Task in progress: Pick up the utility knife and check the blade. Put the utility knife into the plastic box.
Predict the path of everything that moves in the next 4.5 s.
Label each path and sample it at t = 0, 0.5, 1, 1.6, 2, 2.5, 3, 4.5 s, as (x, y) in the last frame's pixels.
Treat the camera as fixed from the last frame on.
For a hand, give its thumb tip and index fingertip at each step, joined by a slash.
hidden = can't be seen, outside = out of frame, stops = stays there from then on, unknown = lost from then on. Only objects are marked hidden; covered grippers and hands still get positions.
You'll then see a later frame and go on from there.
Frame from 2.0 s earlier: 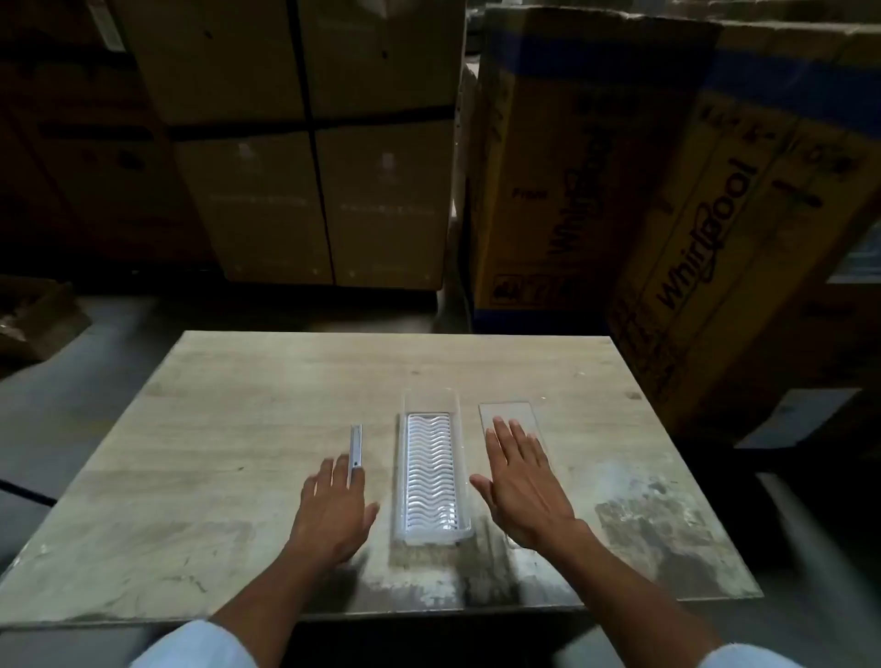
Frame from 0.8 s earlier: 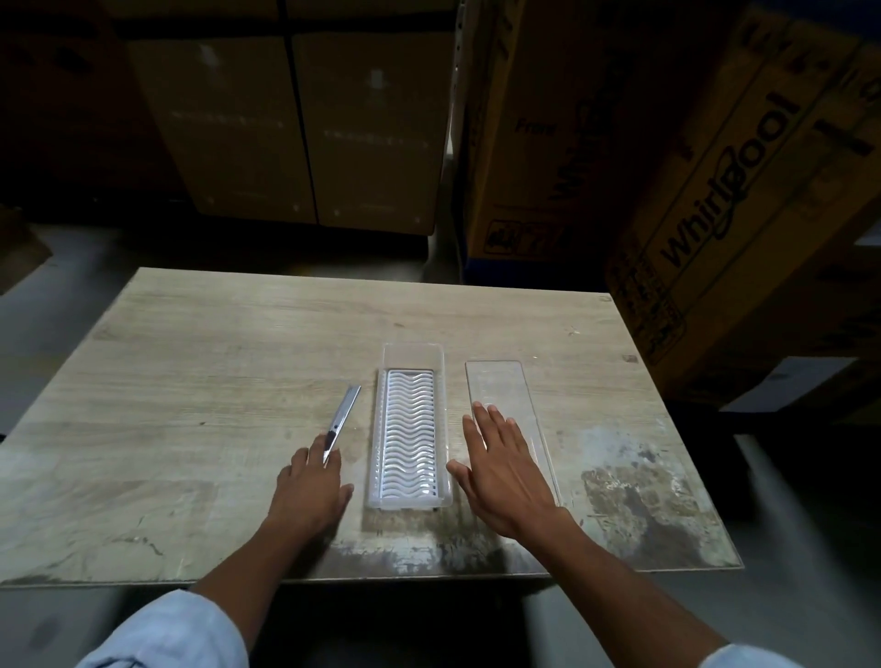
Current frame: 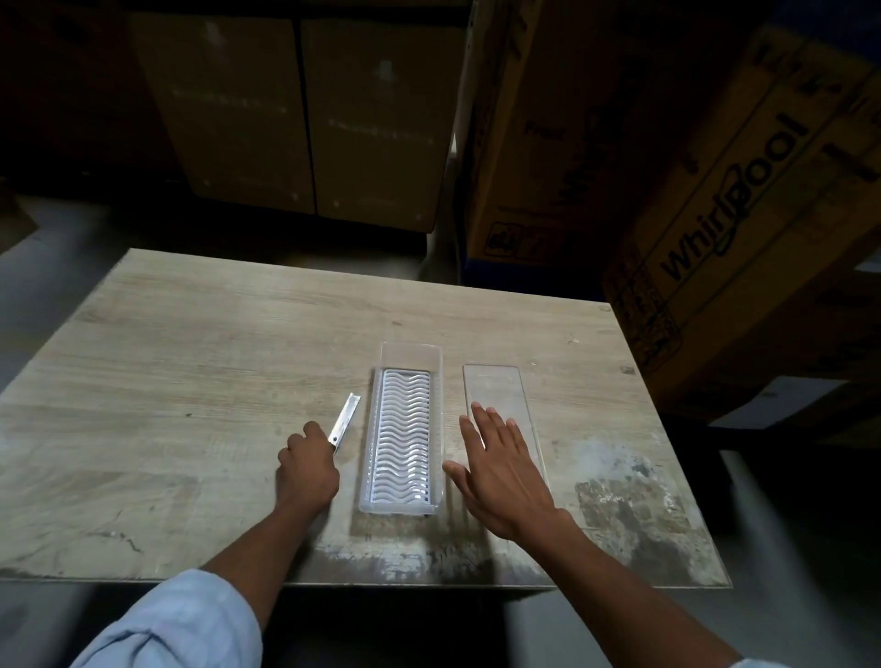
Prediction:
silver utility knife: (341, 424) (334, 419) (413, 315) (492, 283) (519, 276) (555, 251) (583, 225) (631, 196)
left hand: (321, 462)/(315, 448) (332, 461)/(330, 450) (407, 378)/(406, 357) (470, 332)/(469, 323) (488, 335)/(487, 309) (514, 328)/(510, 299) (528, 322)/(526, 293) (573, 314)/(561, 279)
right hand: (449, 457)/(464, 412) (444, 461)/(459, 413) (441, 363)/(439, 343) (471, 305)/(480, 263) (481, 299)/(511, 208) (519, 256)/(570, 130) (551, 220)/(613, 82) (594, 190)/(660, 43)

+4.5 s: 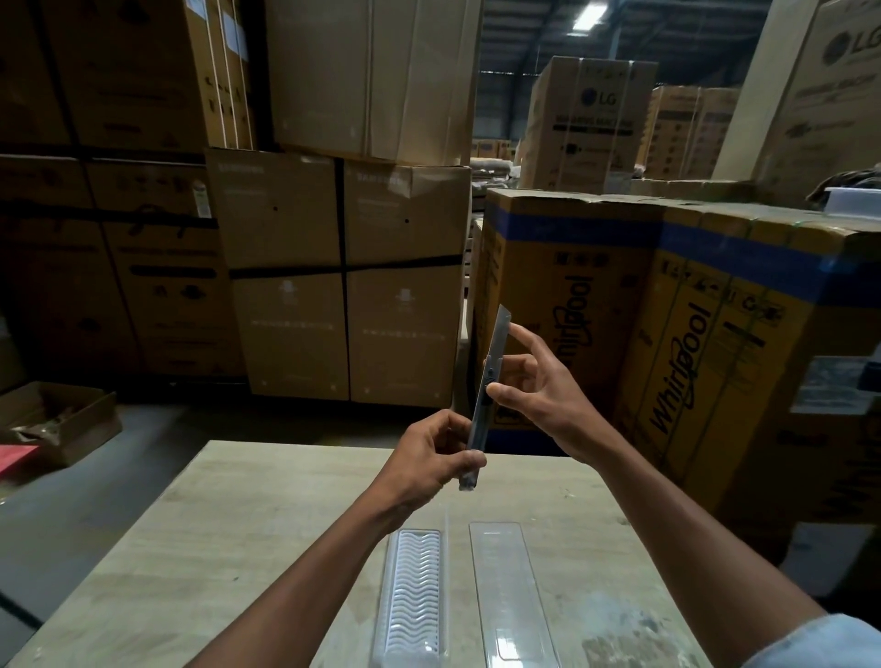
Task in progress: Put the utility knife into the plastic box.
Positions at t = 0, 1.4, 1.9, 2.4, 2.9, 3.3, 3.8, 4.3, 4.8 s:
silver utility knife: (485, 397) (471, 404) (456, 425) (434, 478) (414, 518) (418, 547) (408, 573) (406, 583) (411, 582)
left hand: (486, 455)/(479, 436) (459, 415)/(470, 417) (454, 439)/(457, 439) (432, 498)/(433, 501) (420, 543)/(417, 550) (395, 548)/(382, 530) (381, 562)/(360, 529) (376, 567)/(355, 535) (373, 573)/(353, 549)
right hand: (488, 389)/(508, 323) (466, 434)/(476, 387) (453, 460)/(466, 417) (423, 519)/(436, 508) (409, 559)/(417, 554) (415, 576)/(423, 576) (407, 592)/(414, 588) (407, 605)/(411, 593) (406, 613)/(413, 594)

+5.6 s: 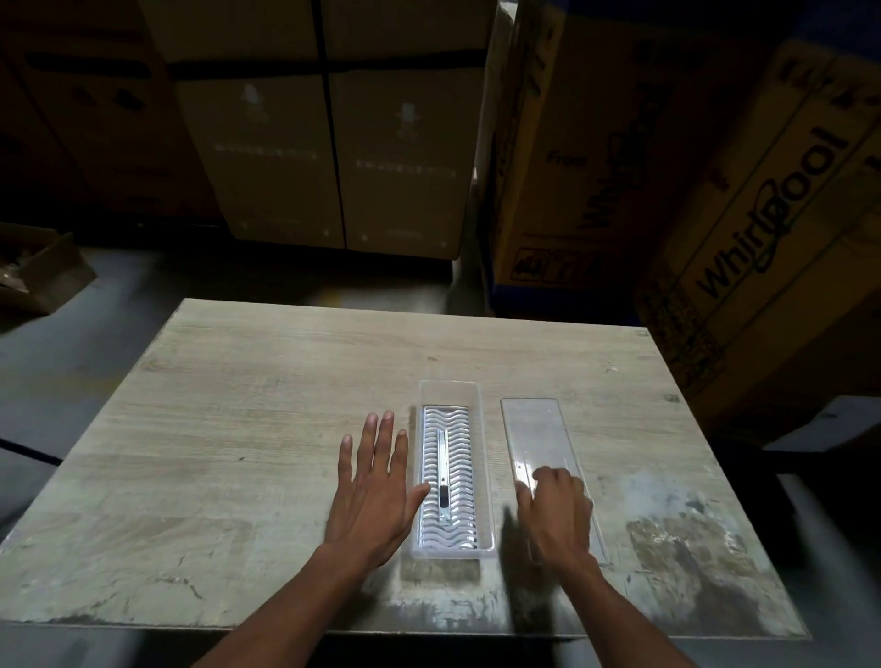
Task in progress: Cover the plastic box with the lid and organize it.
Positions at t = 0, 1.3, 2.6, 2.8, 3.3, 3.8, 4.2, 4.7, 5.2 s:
clear plastic lid: (548, 471) (533, 414) (455, 458) stops
left hand: (426, 477)/(397, 437) (430, 490)/(395, 455) (443, 498)/(424, 456) (445, 500)/(424, 456) (437, 505)/(419, 459) (446, 548)/(429, 469) (417, 548)/(429, 483) (413, 546)/(423, 491) (434, 541)/(425, 493)
right hand: (522, 480)/(536, 473) (572, 444)/(574, 415) (488, 465)/(494, 445) (480, 468)/(486, 452) (473, 483)/(481, 468) (468, 500)/(480, 467) (475, 562)/(473, 487) (505, 564)/(475, 503) (465, 558)/(475, 533)

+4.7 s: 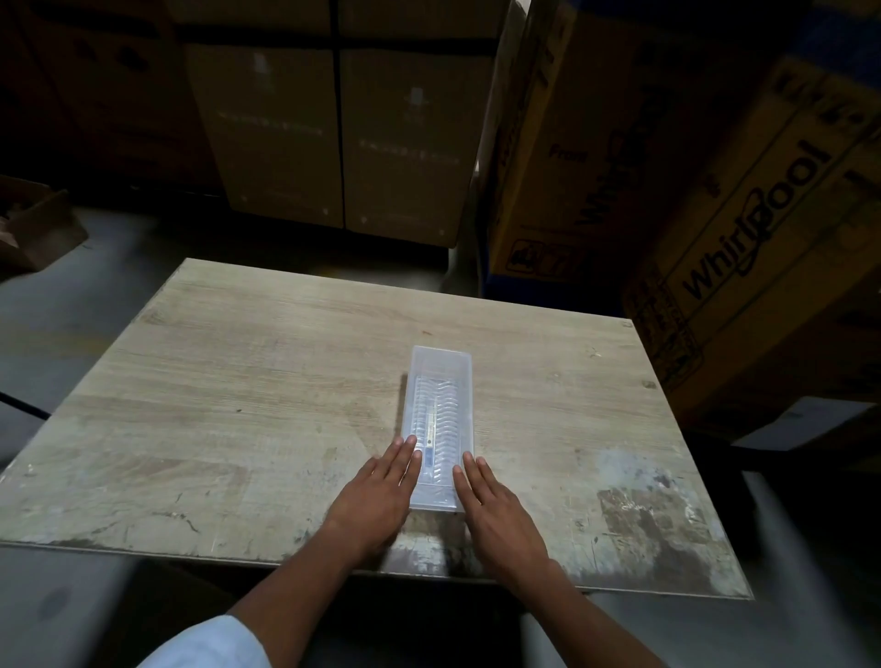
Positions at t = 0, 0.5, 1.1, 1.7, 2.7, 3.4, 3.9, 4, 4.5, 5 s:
left hand: (400, 496)/(412, 447) (420, 490)/(414, 450) (421, 493)/(421, 442) (426, 492)/(427, 441) (430, 438)/(422, 380) (423, 419)/(425, 377) (419, 424)/(423, 377) (419, 424)/(423, 376) stops
right hand: (484, 518)/(460, 461) (447, 509)/(458, 490) (444, 504)/(455, 461) (456, 496)/(457, 448) (459, 463)/(466, 397) (461, 430)/(466, 390) (460, 432)/(468, 398) (460, 431)/(468, 398) (458, 430)/(469, 405) (460, 431)/(464, 399)

